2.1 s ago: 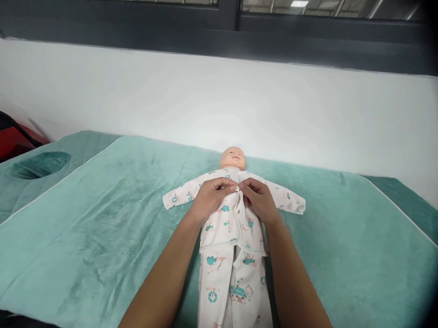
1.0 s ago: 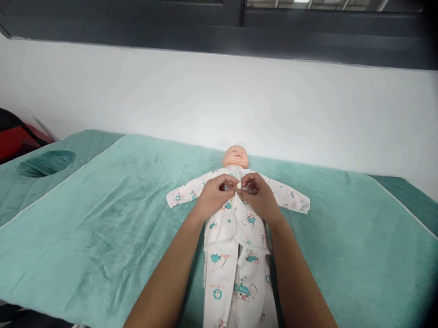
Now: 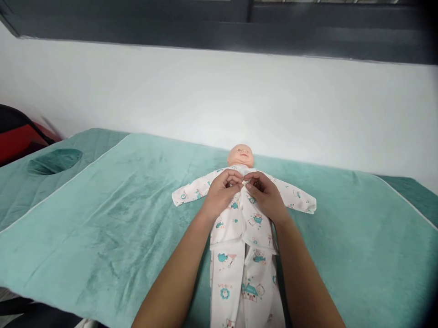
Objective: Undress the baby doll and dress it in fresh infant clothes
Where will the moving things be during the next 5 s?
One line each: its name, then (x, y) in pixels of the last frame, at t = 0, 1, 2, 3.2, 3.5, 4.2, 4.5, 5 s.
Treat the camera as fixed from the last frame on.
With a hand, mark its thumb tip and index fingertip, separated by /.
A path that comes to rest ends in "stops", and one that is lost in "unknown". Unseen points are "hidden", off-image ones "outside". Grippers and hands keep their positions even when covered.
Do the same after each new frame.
left hand: (244, 186)/(243, 179) (244, 201)/(242, 205) (248, 208)/(245, 209) (252, 202)/(246, 201) (251, 201)/(248, 199) (252, 202)/(245, 195) (252, 200)/(246, 195) (249, 209)/(245, 199)
right hand: (248, 185)/(245, 180) (249, 205)/(261, 210) (251, 200)/(251, 206) (253, 205)/(254, 200) (253, 201)/(255, 199) (249, 212)/(249, 199) stops

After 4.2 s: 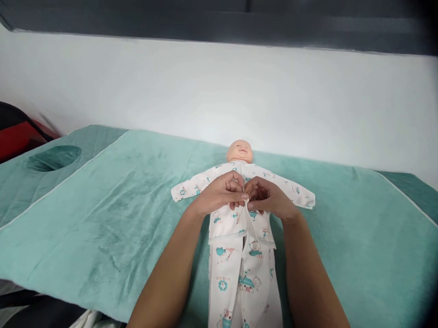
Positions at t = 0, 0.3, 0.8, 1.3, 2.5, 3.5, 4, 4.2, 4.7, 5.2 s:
left hand: (249, 196)/(242, 189) (249, 194)/(243, 189) (246, 203)/(242, 193) (246, 198)/(242, 189) (247, 198)/(246, 195) (247, 200)/(244, 196) (245, 204)/(242, 199) (247, 204)/(243, 199) (246, 197)/(246, 195) (244, 200)/(245, 200)
right hand: (246, 206)/(247, 194) (244, 204)/(247, 193) (246, 205)/(248, 193) (248, 201)/(249, 193) (248, 201)/(249, 194) (245, 197)/(249, 193) (245, 195)/(246, 193) (245, 194)/(245, 192) (246, 204)/(245, 194) (244, 201)/(245, 194)

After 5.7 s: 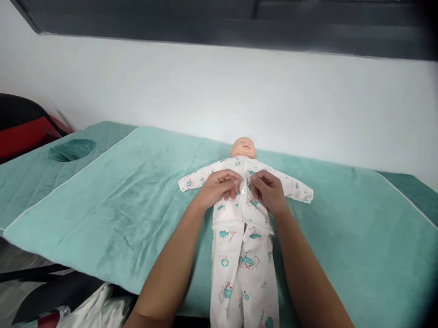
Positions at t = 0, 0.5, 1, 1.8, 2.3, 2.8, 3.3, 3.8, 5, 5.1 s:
left hand: (242, 186)/(246, 186) (220, 227)/(222, 219) (214, 227)/(220, 221) (213, 226)/(217, 225) (218, 231)/(219, 229) (232, 223)/(244, 216) (222, 221)/(226, 222) (191, 184)/(186, 176) (177, 183)/(177, 169) (179, 183)/(177, 168)
right hand: (253, 176)/(255, 186) (255, 239)/(261, 228) (286, 234)/(279, 235) (268, 240)/(270, 232) (267, 236)/(273, 238) (275, 237)/(268, 233) (273, 240)/(268, 239) (304, 192)/(310, 194) (326, 187)/(328, 187) (327, 187)/(329, 188)

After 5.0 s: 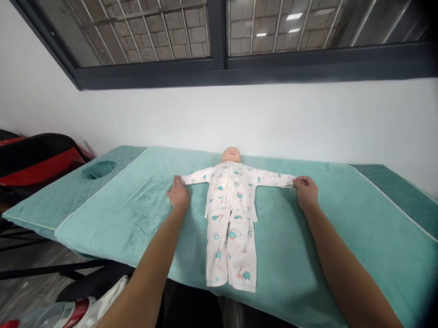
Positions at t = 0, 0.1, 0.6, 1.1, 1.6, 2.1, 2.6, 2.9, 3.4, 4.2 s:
left hand: (180, 187)/(179, 177) (180, 187)/(179, 176) (182, 187)/(184, 180) (177, 184)/(175, 181) (177, 184)/(176, 180) (176, 189)/(179, 182) (217, 277)/(216, 255) (217, 273)/(223, 260) (220, 295)/(231, 296) (218, 220)/(217, 203)
right hand: (294, 179)/(297, 180) (295, 179)/(298, 180) (287, 183)/(289, 182) (287, 180)/(289, 179) (289, 182)/(291, 177) (272, 193)/(270, 191) (240, 287)/(244, 272) (241, 285)/(244, 299) (247, 284)/(243, 283) (249, 215)/(252, 199)

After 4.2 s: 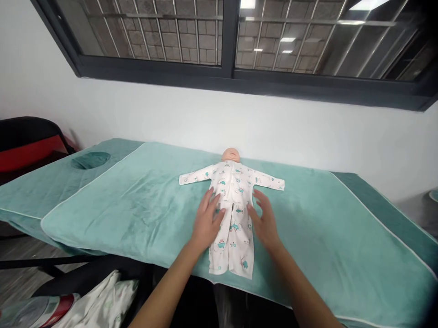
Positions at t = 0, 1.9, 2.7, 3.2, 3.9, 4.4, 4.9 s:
bundle of cream infant clothes: (104, 303) hidden (298, 179) (268, 205) (291, 202) stops
right hand: (250, 206)/(253, 192) (291, 201)/(288, 200) (300, 179)/(301, 161) (282, 215)/(277, 197) (246, 185)/(252, 179) (254, 190)/(255, 181) (254, 191)/(252, 183)

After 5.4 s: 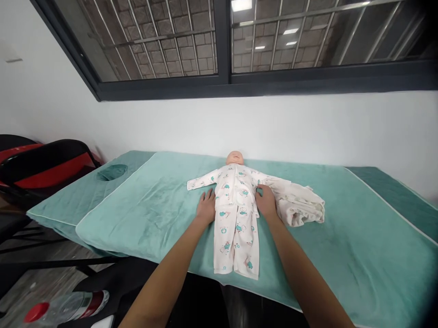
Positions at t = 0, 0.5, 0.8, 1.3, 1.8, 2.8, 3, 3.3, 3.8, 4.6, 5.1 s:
left hand: (220, 207)/(223, 194) (220, 192)/(221, 184) (225, 190)/(223, 184) (223, 189)/(223, 183) (219, 212)/(221, 210) (229, 168)/(236, 165) (229, 168)/(236, 164) (230, 168)/(238, 165) (231, 175)/(237, 174) (230, 174)/(236, 174) (229, 175)/(234, 177)
right hand: (259, 193)/(256, 187) (258, 193)/(255, 188) (257, 193)/(255, 188) (258, 192)/(254, 188) (265, 192)/(263, 187) (234, 167)/(236, 171) (236, 167)/(238, 171) (241, 163)/(241, 168) (233, 174)/(239, 179) (238, 178)/(241, 180) (238, 174)/(240, 177)

